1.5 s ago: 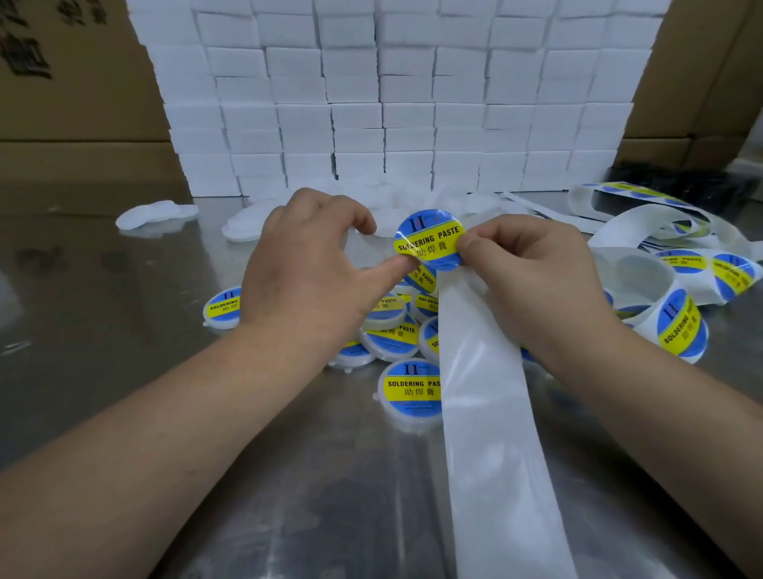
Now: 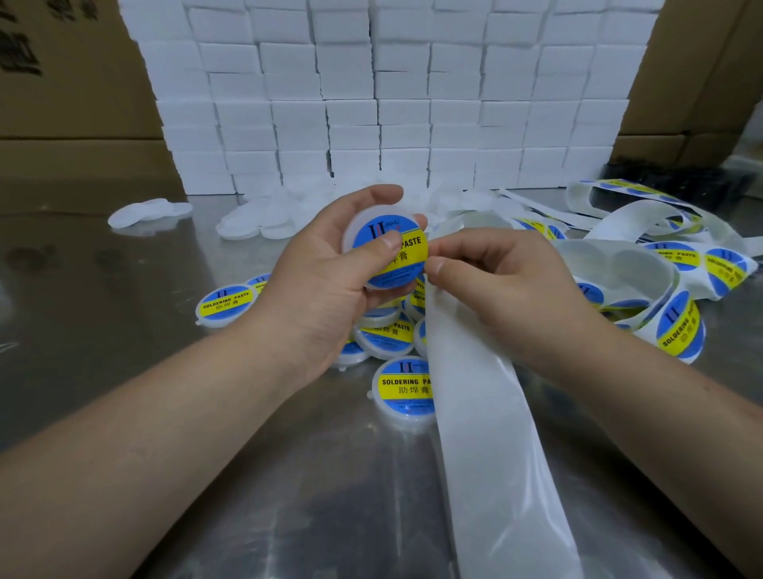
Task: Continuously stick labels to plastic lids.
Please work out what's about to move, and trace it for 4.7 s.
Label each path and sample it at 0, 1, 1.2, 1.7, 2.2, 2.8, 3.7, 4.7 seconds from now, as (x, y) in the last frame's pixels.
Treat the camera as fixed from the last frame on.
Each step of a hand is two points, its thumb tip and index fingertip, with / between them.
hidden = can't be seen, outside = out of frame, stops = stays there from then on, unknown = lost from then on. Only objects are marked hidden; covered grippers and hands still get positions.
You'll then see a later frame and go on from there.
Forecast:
long white backing strip of round labels: (467, 334) (467, 332) (465, 333) (471, 328) (464, 341) (449, 322) (425, 304) (474, 302)
round white plastic lid: (383, 245) (379, 246) (372, 245) (380, 241) (399, 263) (375, 300) hidden (404, 330)
round blue and yellow label: (390, 252) (385, 252) (376, 250) (382, 243) (401, 264) (376, 300) hidden (405, 330)
left hand: (401, 233)/(408, 192) (394, 225)/(411, 192) (382, 218)/(387, 180) (378, 204)/(388, 201) (392, 212)/(419, 219) (359, 248)/(362, 281) (416, 258)/(420, 209) (412, 251)/(428, 221)
right hand: (413, 260)/(398, 258) (411, 262)/(393, 264) (408, 263)/(389, 269) (440, 229)/(428, 264) (416, 241)/(436, 281) (446, 263)/(426, 244) (452, 216)/(484, 171) (473, 263)/(440, 190)

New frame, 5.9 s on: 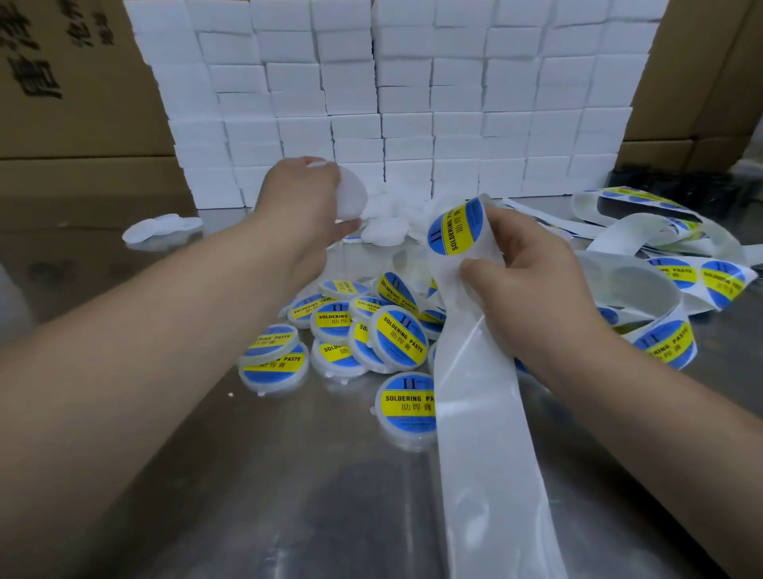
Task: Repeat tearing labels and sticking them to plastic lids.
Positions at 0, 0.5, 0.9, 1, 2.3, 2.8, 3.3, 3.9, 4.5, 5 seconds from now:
long white backing strip of round labels: (471, 316) (472, 343) (451, 343) (452, 343) (448, 347) (451, 348) (446, 322) (451, 333) (466, 332) (458, 343)
round white plastic lid: (345, 193) hidden hidden hidden hidden hidden hidden hidden hidden (364, 239)
round blue and yellow label: (455, 227) (441, 243) (424, 261) (423, 262) (416, 259) (417, 258) (361, 217) (409, 244) (420, 232) (399, 274)
left hand: (331, 166)/(335, 158) (440, 268)/(445, 225) (432, 286)/(421, 254) (429, 281)/(419, 254) (420, 271)/(411, 251) (426, 275)/(411, 263) (335, 203)/(335, 227) (385, 221)/(354, 211) (390, 246)/(363, 200) (354, 232)/(373, 191)
right hand: (471, 269)/(443, 236) (453, 259)/(432, 254) (437, 273)/(435, 292) (437, 275)/(435, 296) (411, 272)/(407, 275) (413, 273)/(414, 276) (435, 261)/(454, 259) (457, 252)/(420, 273) (441, 241)/(433, 256) (422, 266)/(421, 287)

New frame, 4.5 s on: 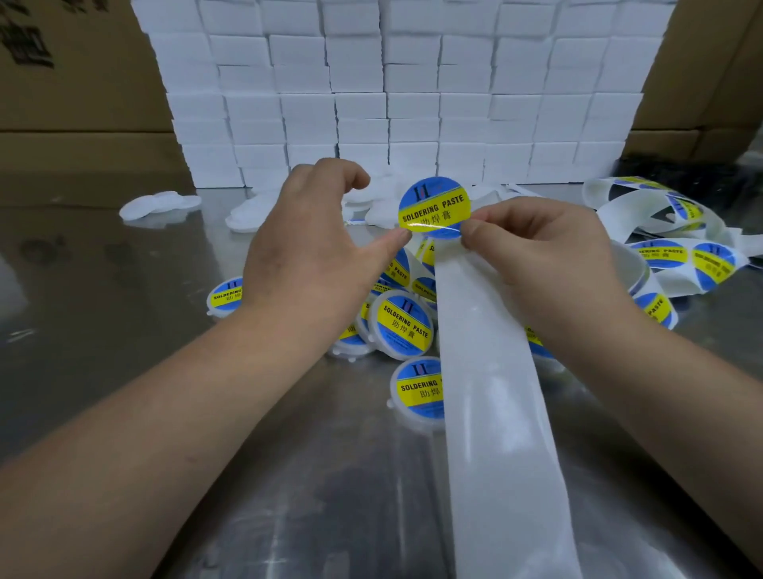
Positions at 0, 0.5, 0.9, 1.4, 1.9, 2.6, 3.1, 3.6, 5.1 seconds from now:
long white backing strip of round labels: (479, 310) (470, 321) (467, 322) (465, 323) (465, 324) (465, 326) (476, 316) (461, 336) (472, 299)
round white plastic lid: hidden (375, 214) (389, 229) (395, 234) (396, 236) (396, 237) (325, 194) (417, 259) hidden
round blue and yellow label: (434, 208) (412, 250) (401, 239) (401, 240) (401, 240) (401, 242) (328, 196) (420, 259) hidden
left hand: (402, 222)/(375, 173) (365, 207)/(386, 163) (372, 201)/(409, 183) (414, 214)/(419, 180) (417, 224)/(423, 185) (419, 229)/(427, 189) (341, 170)/(342, 132) (421, 210)/(446, 217) (430, 217)/(425, 182)
right hand: (455, 217)/(449, 231) (435, 243)/(435, 263) (428, 247)/(423, 251) (428, 247)/(421, 245) (427, 248)/(419, 248) (427, 248)/(417, 256) (449, 228)/(450, 259) (423, 249)/(445, 275) (460, 231)/(432, 193)

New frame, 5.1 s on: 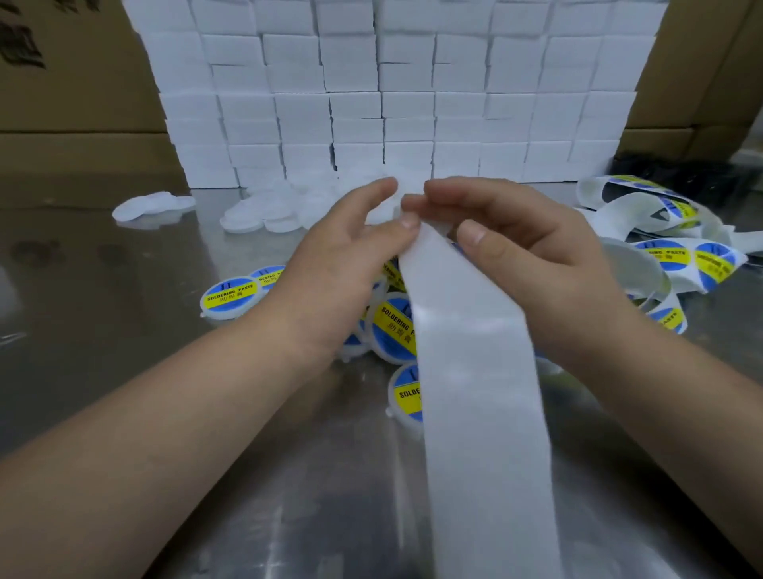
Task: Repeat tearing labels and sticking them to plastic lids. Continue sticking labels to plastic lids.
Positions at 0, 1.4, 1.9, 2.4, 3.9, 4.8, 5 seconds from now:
long white backing strip of round labels: (465, 298) (410, 257) (490, 283) (498, 282) (468, 279) (445, 300) (441, 291)
round white plastic lid: hidden (279, 429) (279, 429) (338, 326) hidden hidden hidden
round blue and yellow label: hidden (278, 424) (278, 424) (337, 323) hidden hidden hidden
round blue and yellow label: hidden (464, 213) (508, 197) (509, 188) (467, 192) (383, 207) (313, 177)
left hand: (422, 216)/(418, 181) (413, 221)/(436, 233) (392, 206)/(423, 214) (364, 367)/(370, 305) (394, 150)/(432, 161) (347, 193)/(356, 219) (284, 172)/(300, 204)
right hand: (453, 230)/(424, 192) (470, 239)/(463, 258) (504, 237)/(502, 214) (508, 229)/(486, 190) (478, 245)/(458, 238) (443, 266)/(400, 244) (445, 249)/(443, 207)

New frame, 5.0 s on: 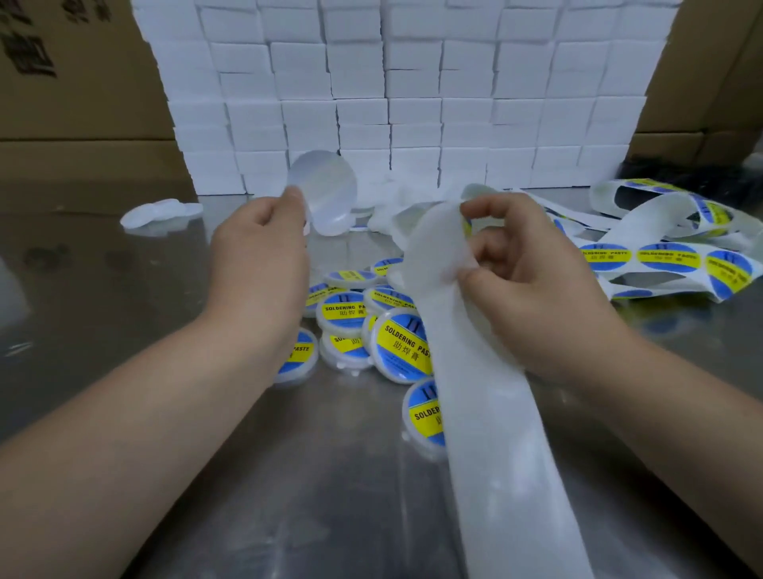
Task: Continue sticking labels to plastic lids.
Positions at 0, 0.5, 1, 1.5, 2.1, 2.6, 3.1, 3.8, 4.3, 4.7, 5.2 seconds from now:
long white backing strip of round labels: (453, 304) (465, 302) (481, 302) (478, 314) (453, 328) (449, 337) (448, 339) (433, 341) (457, 337) (462, 349) (470, 329)
round white plastic lid: hidden hidden (356, 251) (362, 249) (364, 243) (374, 260) (378, 258) (368, 255) (403, 271) (418, 280) (373, 248)
round blue and yellow label: (322, 187) (389, 211) (440, 233) (431, 239) (398, 269) (380, 266) (381, 263) (371, 260) (404, 272) (418, 281) (375, 248)
left hand: (293, 182)/(309, 214) (348, 194)/(351, 246) (421, 235)/(390, 232) (397, 250)/(371, 232) (354, 194)/(386, 179) (367, 216)/(408, 209) (412, 245)/(415, 208) (392, 229)/(396, 182) (431, 232)/(427, 248) (437, 239)/(434, 266) (356, 203)/(365, 228)
right hand: (457, 261)/(456, 219) (490, 261)/(429, 244) (483, 192)/(459, 262) (455, 235)/(452, 252) (426, 273)/(410, 273) (421, 299)/(398, 270) (424, 295)/(398, 269) (407, 299)/(385, 272) (434, 261)/(414, 288) (434, 259)/(436, 291) (457, 237)/(438, 265)

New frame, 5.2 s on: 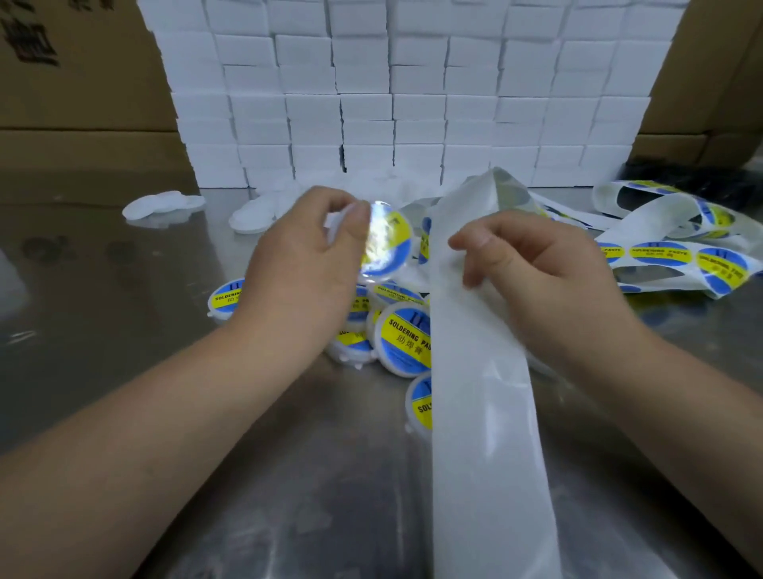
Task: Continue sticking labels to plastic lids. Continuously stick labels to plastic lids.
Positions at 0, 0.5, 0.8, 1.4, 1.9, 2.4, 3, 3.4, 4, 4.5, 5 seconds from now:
long white backing strip of round labels: (475, 322) (409, 293) (410, 284) (463, 284) (519, 260) (450, 286) (429, 309) (434, 316) (485, 325) (490, 298) (497, 296)
left hand: (362, 196)/(371, 221) (385, 200)/(400, 199) (419, 225)/(445, 217) (446, 247)/(478, 263) (479, 262)/(492, 275) (444, 232)/(450, 261) (415, 311)/(380, 297) (407, 321)/(410, 328) (449, 358)/(447, 363) (437, 307)/(405, 322) (460, 251)/(505, 274)
right hand: (463, 231)/(445, 259) (434, 310)/(402, 292) (423, 338)/(407, 335) (498, 192)/(486, 222) (514, 225)/(499, 163) (448, 320)/(426, 320) (492, 254)/(461, 218) (470, 198)/(464, 243) (492, 205)/(500, 217) (573, 167)/(558, 169) (543, 181)/(546, 157)

